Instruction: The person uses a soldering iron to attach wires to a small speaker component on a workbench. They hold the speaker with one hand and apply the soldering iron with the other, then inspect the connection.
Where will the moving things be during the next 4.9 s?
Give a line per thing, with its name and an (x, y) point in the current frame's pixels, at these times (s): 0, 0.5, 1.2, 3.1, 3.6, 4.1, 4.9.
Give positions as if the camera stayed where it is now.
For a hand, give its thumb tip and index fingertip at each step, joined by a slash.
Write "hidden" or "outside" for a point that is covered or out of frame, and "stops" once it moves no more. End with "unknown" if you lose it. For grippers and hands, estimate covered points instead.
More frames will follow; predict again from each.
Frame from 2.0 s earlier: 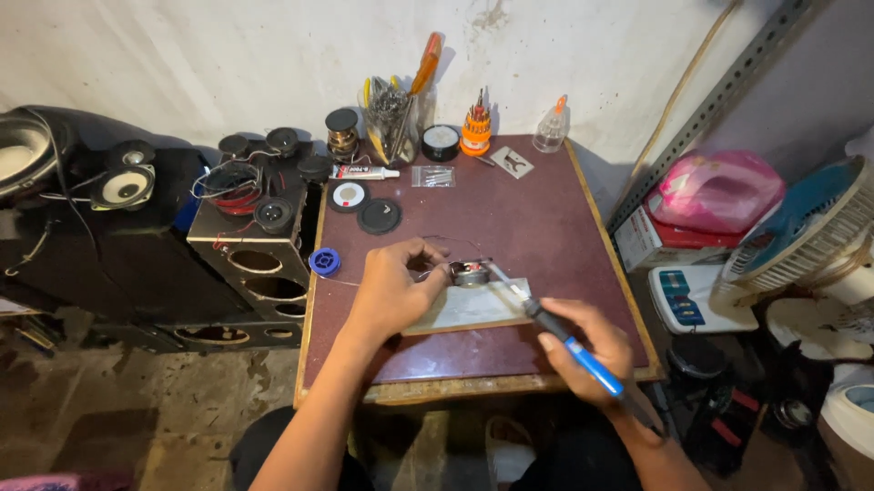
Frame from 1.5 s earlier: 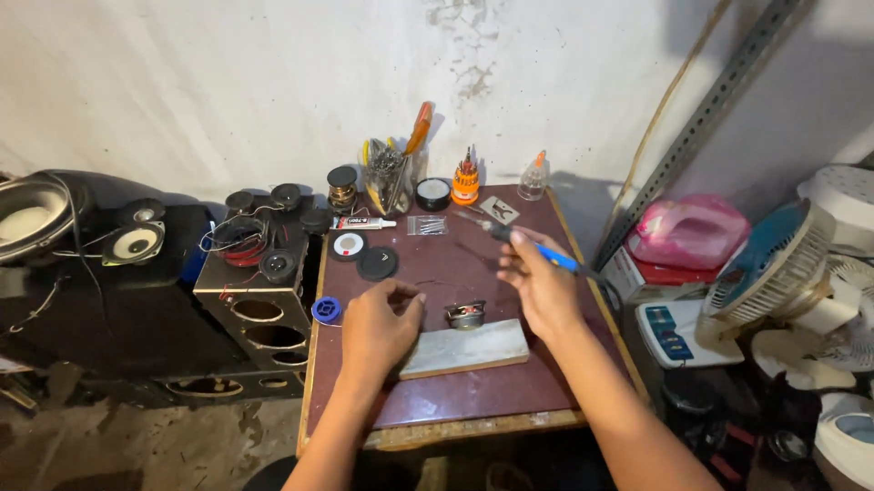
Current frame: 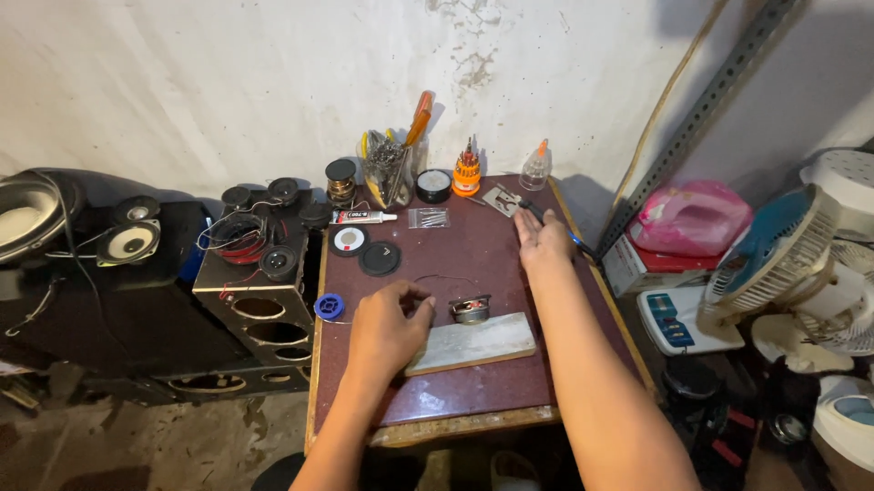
blue and black soldering iron: (542, 218) (535, 220) (531, 223) (522, 214) stops
strand of solder wire: (343, 323) (340, 323) (341, 325) (347, 285) stops
left hand: (431, 303)/(426, 297) (430, 303)/(429, 295) (431, 301)/(429, 293) (618, 309)/(610, 318) (651, 306)/(638, 318) (582, 297)/(571, 292) (354, 257)/(361, 248)
right hand: (552, 213)/(545, 212) (556, 219)/(550, 224) (547, 220)/(543, 231) unknown

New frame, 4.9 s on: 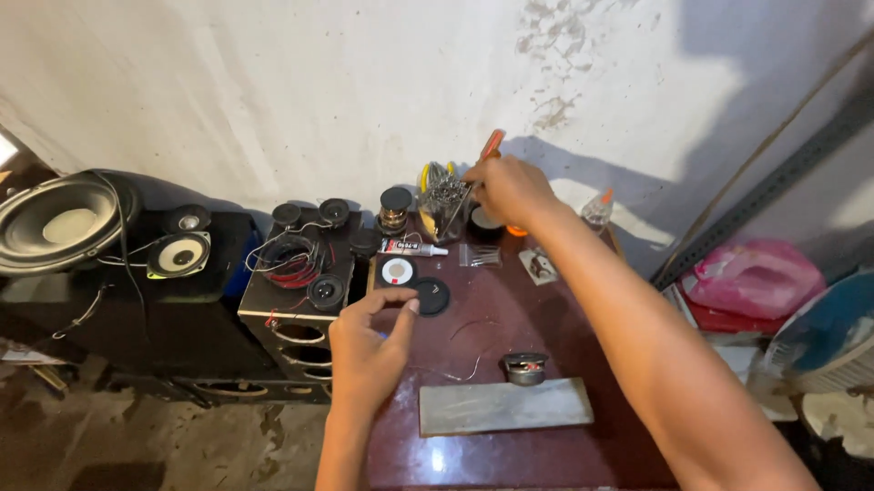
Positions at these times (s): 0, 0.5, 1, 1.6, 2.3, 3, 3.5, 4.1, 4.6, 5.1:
small round speaker with red terminal: (524, 367) (524, 367) (525, 368) (520, 366) (532, 350) (530, 353) (526, 352) (504, 346) (499, 350) (500, 333)
metal tweezers: (460, 205) (463, 194) (643, 191) hidden hidden hidden (604, 403) (615, 328) (586, 332) (573, 342)
left hand: (408, 306)/(417, 296) (487, 351)/(494, 339) (534, 372)/(520, 359) (512, 356)/(513, 347) (525, 371)/(529, 333) (489, 354)/(522, 294) (513, 356)/(522, 292) (485, 324)/(518, 309) (485, 324)/(520, 323) (480, 325)/(506, 300)
right hand: (475, 193)/(466, 186) (488, 171)/(484, 166) (669, 183)/(663, 173) (542, 383)/(535, 350) (542, 364)/(542, 341) (546, 381)/(562, 353) (540, 391)/(563, 349) (651, 312)/(620, 318) (603, 360)/(570, 328) (579, 369)/(567, 336)

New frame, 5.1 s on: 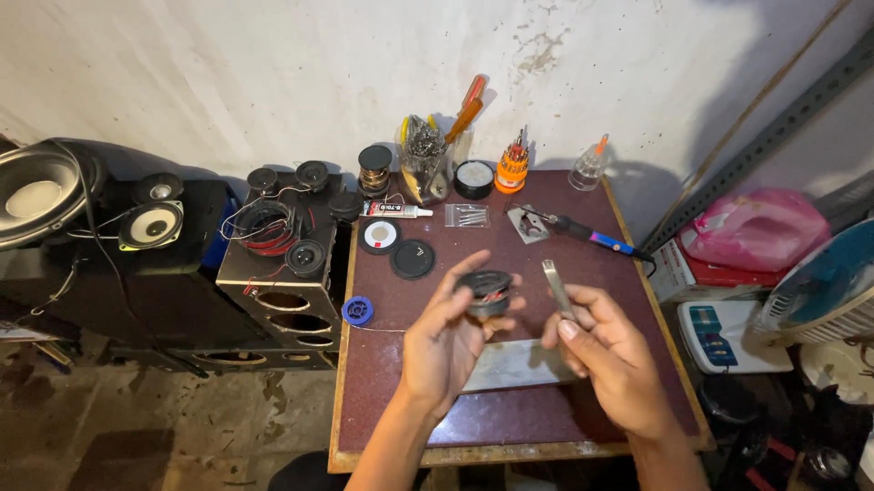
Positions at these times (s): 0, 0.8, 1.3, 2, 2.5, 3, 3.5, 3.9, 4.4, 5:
small round speaker with red terminal: (485, 292) (482, 285) (493, 289) (475, 310) (489, 302) (486, 317) stops
metal tweezers: (561, 299) (545, 300) (543, 298) hidden hidden hidden (530, 337) stops
left hand: (462, 284)/(491, 258) (450, 276)/(485, 252) (474, 284)/(491, 258) (434, 276)/(478, 276) (454, 286)/(488, 274) (445, 283)/(492, 293) stops
right hand: (567, 326)/(555, 293) (551, 329)/(533, 297) (551, 323)/(541, 308) (496, 337)/(494, 326) (508, 327)/(508, 316) (497, 346)/(497, 335) (503, 341)/(503, 332) (502, 341)/(498, 332) (505, 339)/(503, 332) (507, 339)/(506, 333)

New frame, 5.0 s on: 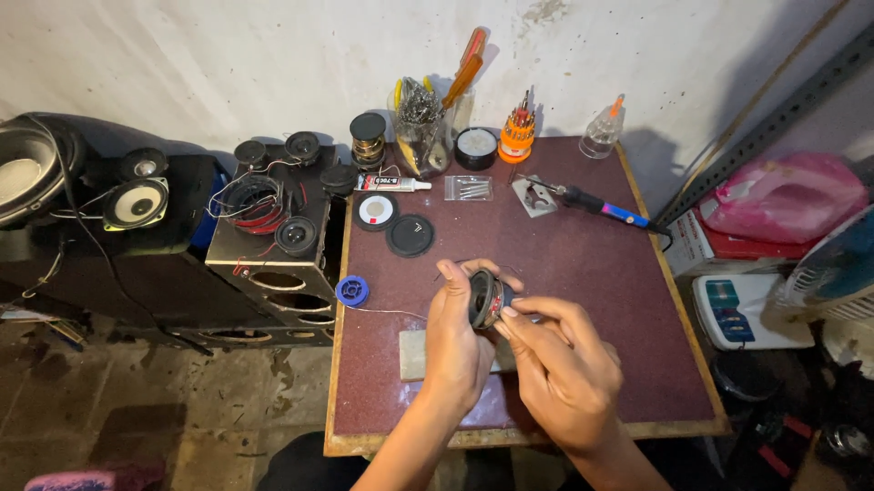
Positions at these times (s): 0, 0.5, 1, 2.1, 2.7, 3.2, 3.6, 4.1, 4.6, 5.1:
small round speaker with red terminal: (488, 300) (489, 298) (489, 298) (505, 296) (508, 304) (508, 304) stops
metal tweezers: (535, 319) (538, 323) hidden hidden hidden hidden hidden (563, 321) (562, 321) hidden
left hand: (442, 262)/(495, 276) (443, 262)/(495, 275) (441, 261)/(497, 273) (493, 295)/(516, 261) (522, 330)/(527, 268) (521, 334)/(529, 270) (527, 346)/(530, 277) stops
right hand: (506, 324)/(505, 318) (510, 324)/(502, 319) (507, 323)/(505, 317) (544, 316)/(535, 305) (555, 331)/(550, 322) stops

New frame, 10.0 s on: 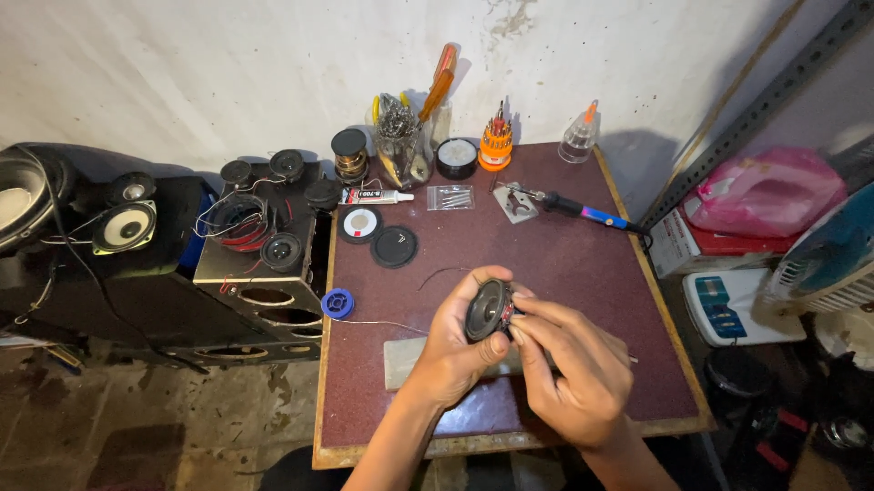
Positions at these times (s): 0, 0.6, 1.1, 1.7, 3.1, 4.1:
left hand: (503, 343)/(509, 279) (494, 338)/(514, 276) (473, 342)/(514, 283) (484, 346)/(511, 280) (496, 341)/(508, 275) (498, 341)/(509, 276)

